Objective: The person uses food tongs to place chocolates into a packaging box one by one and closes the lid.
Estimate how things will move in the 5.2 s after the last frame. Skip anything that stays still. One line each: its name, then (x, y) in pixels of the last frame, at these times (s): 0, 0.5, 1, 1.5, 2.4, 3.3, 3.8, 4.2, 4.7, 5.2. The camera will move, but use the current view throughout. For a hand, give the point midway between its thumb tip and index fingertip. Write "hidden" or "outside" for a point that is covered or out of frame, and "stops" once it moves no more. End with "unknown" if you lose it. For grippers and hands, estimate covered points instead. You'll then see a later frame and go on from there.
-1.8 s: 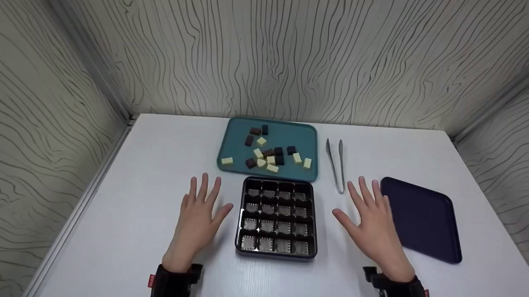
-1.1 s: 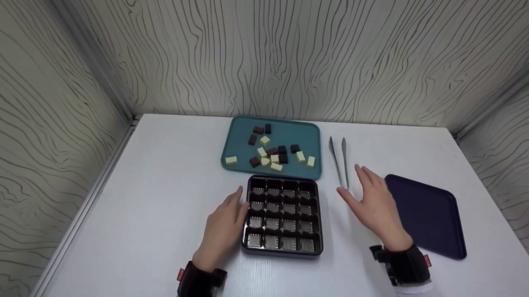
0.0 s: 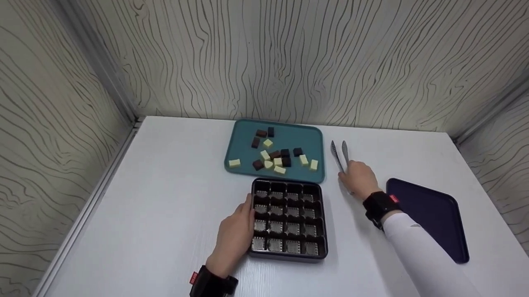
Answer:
metal food tongs: (342, 163) (347, 160) (336, 165) (326, 164) (330, 170) (317, 163) (316, 161) (317, 160) (295, 171) (275, 179)
white chocolate piece: (314, 165) (314, 165) (314, 165) (306, 168) (304, 167) (302, 166) (300, 167) (299, 165) (275, 179) (263, 186)
right hand: (351, 182) (356, 176) (346, 182) (337, 180) (339, 185) (328, 169) (326, 169) (329, 169) (310, 180) (289, 185)

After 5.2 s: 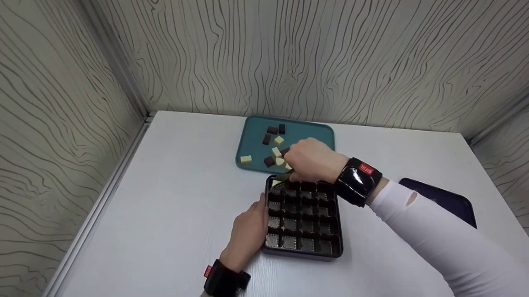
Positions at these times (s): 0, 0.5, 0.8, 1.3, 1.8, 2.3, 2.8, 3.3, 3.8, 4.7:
metal food tongs: (289, 176) (281, 180) (278, 182) (279, 183) (302, 162) (313, 159) (305, 163) (309, 164) (314, 160) (308, 179)
white chocolate piece: (288, 167) (288, 167) (288, 167) (288, 167) (288, 167) (288, 167) (290, 166) (294, 166) (293, 163) (291, 186)
right hand: (303, 182) (291, 181) (288, 181) (289, 184) (317, 172) (326, 170) (318, 172) (321, 172) (328, 170) (322, 189)

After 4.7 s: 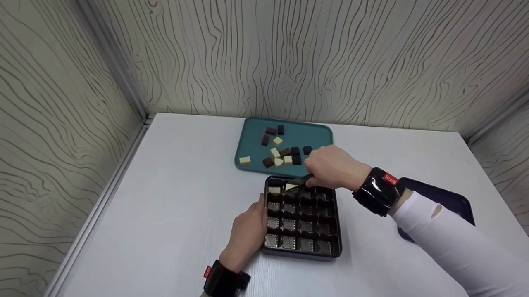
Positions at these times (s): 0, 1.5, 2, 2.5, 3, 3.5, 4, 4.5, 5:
metal food tongs: (307, 179) (294, 182) (327, 169) (337, 158) (329, 158) (327, 163) (324, 162) (329, 158) (328, 177)
white chocolate piece: (313, 155) (313, 155) (313, 155) (313, 155) (312, 155) (309, 162) (307, 161) (309, 158) (308, 184)
right hand: (321, 188) (310, 187) (339, 178) (349, 173) (338, 168) (338, 173) (336, 169) (343, 172) (344, 189)

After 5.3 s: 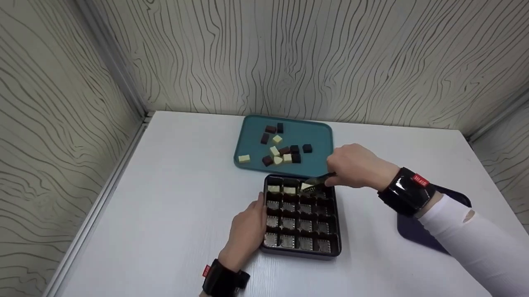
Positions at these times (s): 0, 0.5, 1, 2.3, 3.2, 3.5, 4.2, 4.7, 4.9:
metal food tongs: (325, 177) (316, 181) (310, 184) (326, 170) (294, 155) (292, 156) (304, 160) stops
white chocolate piece: (278, 160) (278, 160) (278, 160) (278, 160) (278, 160) (277, 160) (288, 162) stops
right hand: (341, 190) (330, 188) (323, 188) (338, 180) (306, 168) (304, 169) (317, 173) (316, 169) (315, 168)

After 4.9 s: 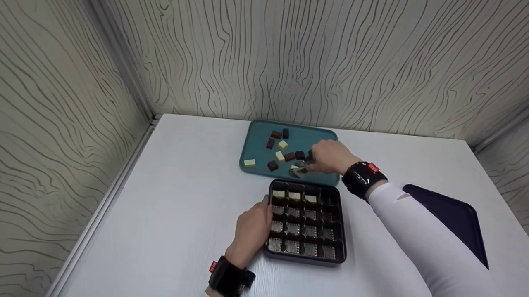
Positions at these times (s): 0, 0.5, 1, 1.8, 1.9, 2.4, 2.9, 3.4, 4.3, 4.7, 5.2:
metal food tongs: (308, 165) (312, 164) (341, 171) (343, 185) (341, 186) (332, 188) (333, 191) (332, 192) (350, 168) (337, 158) (330, 157)
white chocolate piece: (294, 167) (295, 167) (320, 177) (328, 194) (328, 195) (325, 197) (324, 198) stops
right hand: (321, 174) (328, 173) (357, 184) (359, 196) (356, 196) (344, 193) (343, 197) (345, 198) (363, 180) (349, 174) (339, 169)

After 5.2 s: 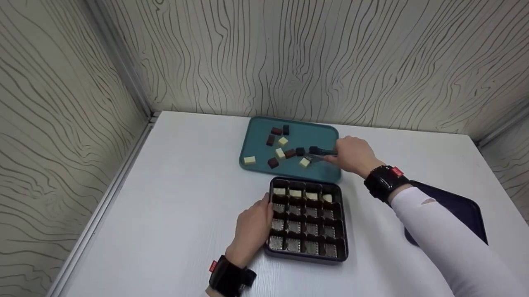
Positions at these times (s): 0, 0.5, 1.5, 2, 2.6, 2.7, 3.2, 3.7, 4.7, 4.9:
metal food tongs: (331, 154) (338, 159) (339, 163) (342, 160) (319, 182) (318, 185) (300, 193) (289, 196) (282, 198) (291, 191)
dark chocolate piece: (310, 157) (319, 164) (321, 167) (321, 164) (293, 186) (292, 190) (281, 200) (279, 203) (278, 208) (278, 208)
right hand: (341, 166) (349, 174) (352, 175) (355, 175) (338, 194) (335, 197) (316, 203) (303, 203) (299, 203) (309, 200)

